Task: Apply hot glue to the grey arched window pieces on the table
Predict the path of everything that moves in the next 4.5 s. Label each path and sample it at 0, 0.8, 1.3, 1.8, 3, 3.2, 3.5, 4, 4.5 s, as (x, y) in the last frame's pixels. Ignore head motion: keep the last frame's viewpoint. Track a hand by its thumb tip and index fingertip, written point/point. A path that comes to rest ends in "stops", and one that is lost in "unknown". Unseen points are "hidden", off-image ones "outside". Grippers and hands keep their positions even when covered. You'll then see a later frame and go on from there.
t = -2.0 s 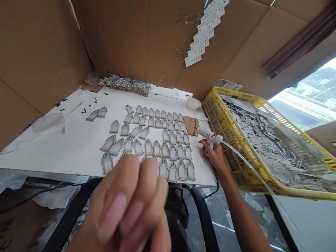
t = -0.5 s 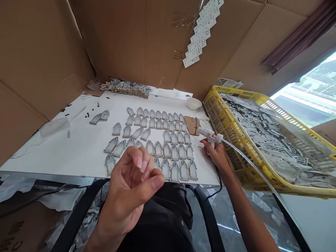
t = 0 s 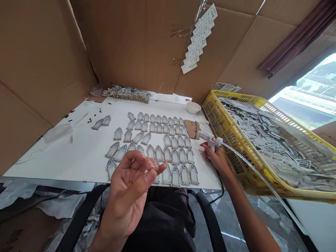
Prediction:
left hand: (153, 169)/(143, 164) (149, 176)/(140, 172) (143, 165)/(145, 164) (153, 164)/(142, 157) (147, 165)/(135, 161) (144, 165)/(130, 160) (137, 161)/(128, 155) (139, 160)/(129, 151) (136, 160)/(127, 153)

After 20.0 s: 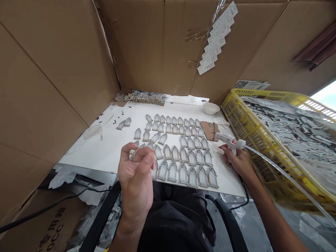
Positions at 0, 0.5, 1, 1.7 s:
left hand: (152, 154)/(136, 148) (148, 148)/(135, 152) (136, 147)/(130, 153) (137, 148)/(126, 150)

